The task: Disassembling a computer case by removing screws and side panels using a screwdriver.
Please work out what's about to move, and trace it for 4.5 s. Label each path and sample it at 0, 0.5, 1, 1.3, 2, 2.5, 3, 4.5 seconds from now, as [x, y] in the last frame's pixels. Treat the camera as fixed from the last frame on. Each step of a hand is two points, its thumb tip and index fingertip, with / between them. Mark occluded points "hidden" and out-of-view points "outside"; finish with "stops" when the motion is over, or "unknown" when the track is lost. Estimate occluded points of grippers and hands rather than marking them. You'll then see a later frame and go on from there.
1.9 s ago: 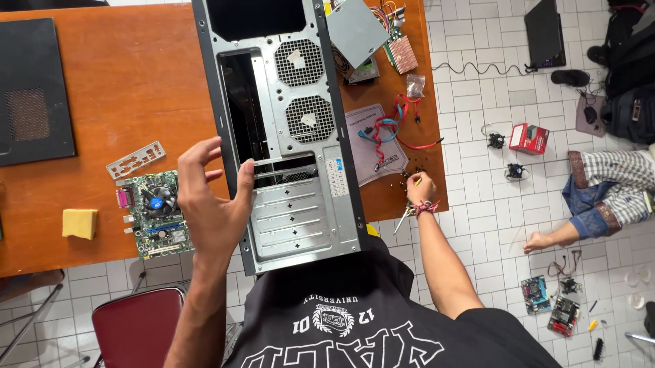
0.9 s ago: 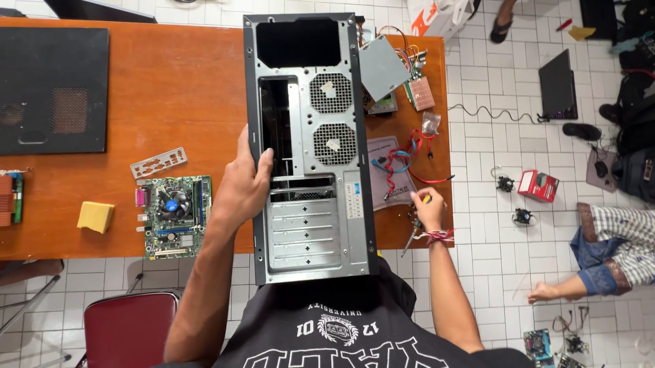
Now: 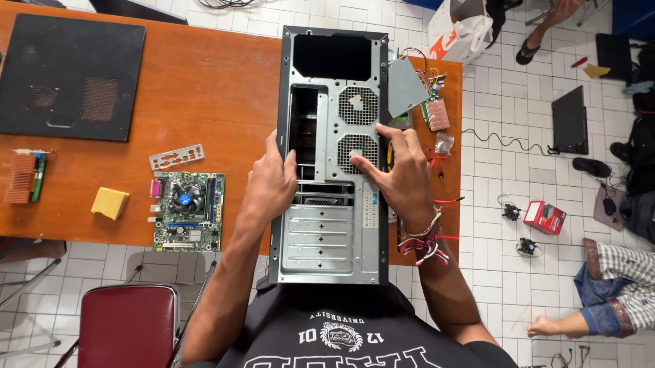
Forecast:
black solid case side panel: [280, 143] [280, 141] [279, 141] [279, 142] [272, 143] [271, 144] [268, 143] [253, 152]
left hand: [290, 153]/[281, 131] [294, 149]/[281, 127] [294, 147]/[281, 129] [293, 146]/[281, 128] [286, 144]/[274, 128] [285, 142]/[273, 127] [281, 144]/[269, 126] [236, 167]/[231, 138]

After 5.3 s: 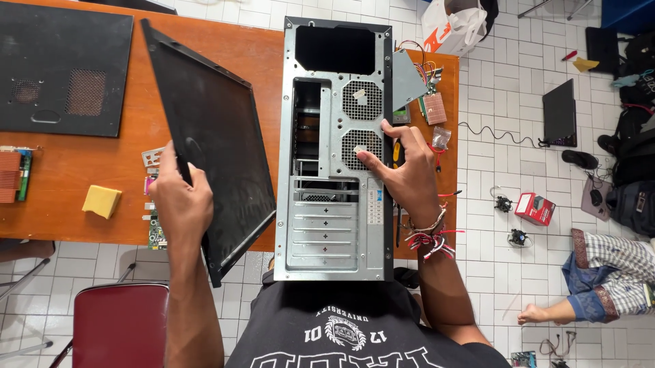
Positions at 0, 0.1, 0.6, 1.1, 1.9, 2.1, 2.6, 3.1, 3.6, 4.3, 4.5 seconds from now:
black solid case side panel: hidden hidden [183, 146] hidden [164, 72] [169, 75] [199, 87] [213, 78] [220, 78] [229, 79] [222, 81]
left hand: [190, 167]/[179, 137] [181, 168]/[169, 140] [164, 175]/[148, 152] [177, 143]/[163, 116] [154, 106]/[135, 90] [157, 114]/[135, 104] [181, 125]/[162, 123] [216, 124]/[184, 127] [220, 124]/[198, 135] [221, 121]/[199, 122] [219, 113]/[199, 108]

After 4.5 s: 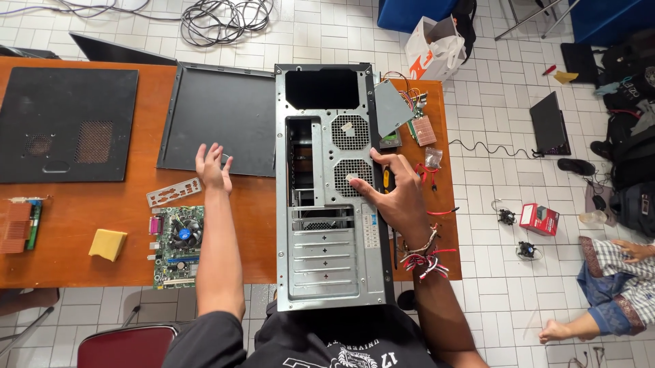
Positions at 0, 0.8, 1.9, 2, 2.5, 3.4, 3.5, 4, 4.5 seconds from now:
yellow and black screwdriver: [387, 186] [405, 190] [440, 56] [436, 52] [413, 53] [393, 43] [392, 42] [392, 42] [386, 41]
left hand: [218, 151]/[200, 147] [319, 206]/[297, 152] [306, 200]/[291, 151] stops
right hand: [350, 181]/[370, 152] [403, 180]/[409, 148] [444, 30]/outside [440, 22]/outside [412, 31]/outside [389, 12]/[414, 3] [388, 4]/[408, 10] [394, 6]/[400, 11] outside/[411, 1]

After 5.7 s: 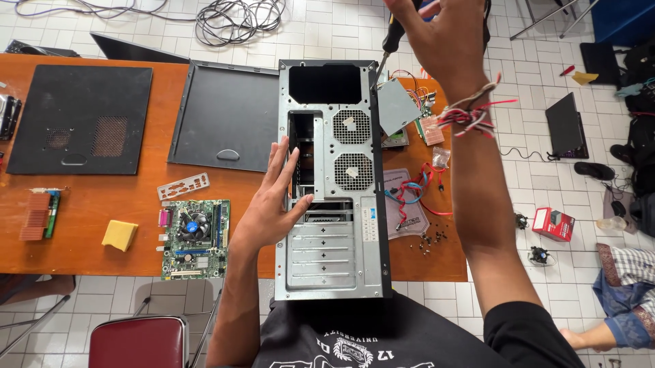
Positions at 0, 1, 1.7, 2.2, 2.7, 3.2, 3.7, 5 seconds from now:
left hand: [310, 197]/[296, 148] [311, 199]/[297, 149] [314, 202]/[300, 151] [313, 202]/[300, 152] [314, 174]/[306, 131] [373, 82]/[382, 67] [377, 82]/[381, 80] [380, 83]/[378, 81]
right hand: outside [384, 13]/[401, 11] [385, 6]/outside [399, 20]/outside [379, 5]/outside [386, 5]/outside outside outside

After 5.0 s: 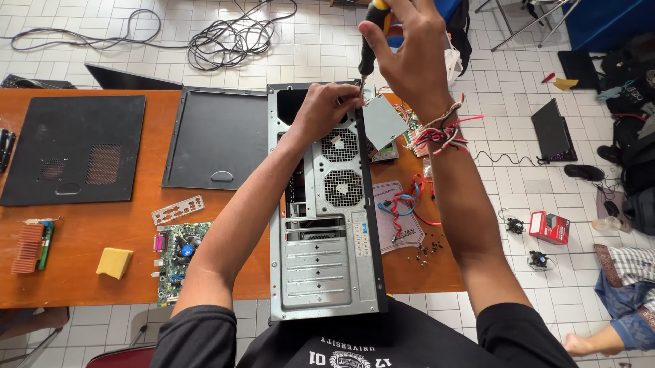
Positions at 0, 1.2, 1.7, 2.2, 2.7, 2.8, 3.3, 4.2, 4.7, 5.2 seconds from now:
right hand: [360, 21]/[375, 2] [371, 22]/[376, 10] [360, 28]/[383, 23] [360, 34]/[377, 33] [357, 24]/[391, 35] [358, 27]/[385, 33] [379, 38]/[374, 26] [352, 31]/[360, 23] [384, 19]/[365, 15] [358, 30]/[368, 29]

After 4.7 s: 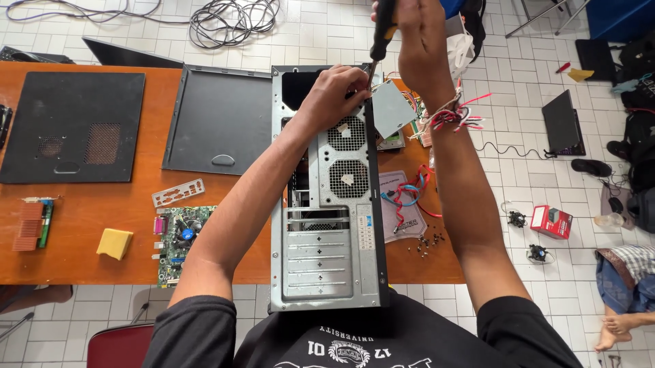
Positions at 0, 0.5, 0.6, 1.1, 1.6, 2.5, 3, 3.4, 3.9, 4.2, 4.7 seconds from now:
yellow and black screwdriver: [381, 43] [380, 49] [379, 49] [377, 43] [381, 42] [379, 45] [375, 45] [367, 44] [375, 43] stops
right hand: outside [374, 8]/[384, 6] [370, 6]/[383, 0] [390, 3]/outside [361, 14]/[402, 5] [375, 10]/[387, 1] [383, 5]/[373, 14] [354, 12]/[367, 15] [387, 5]/[385, 13] [385, 5]/[381, 10] [364, 4]/[388, 6]

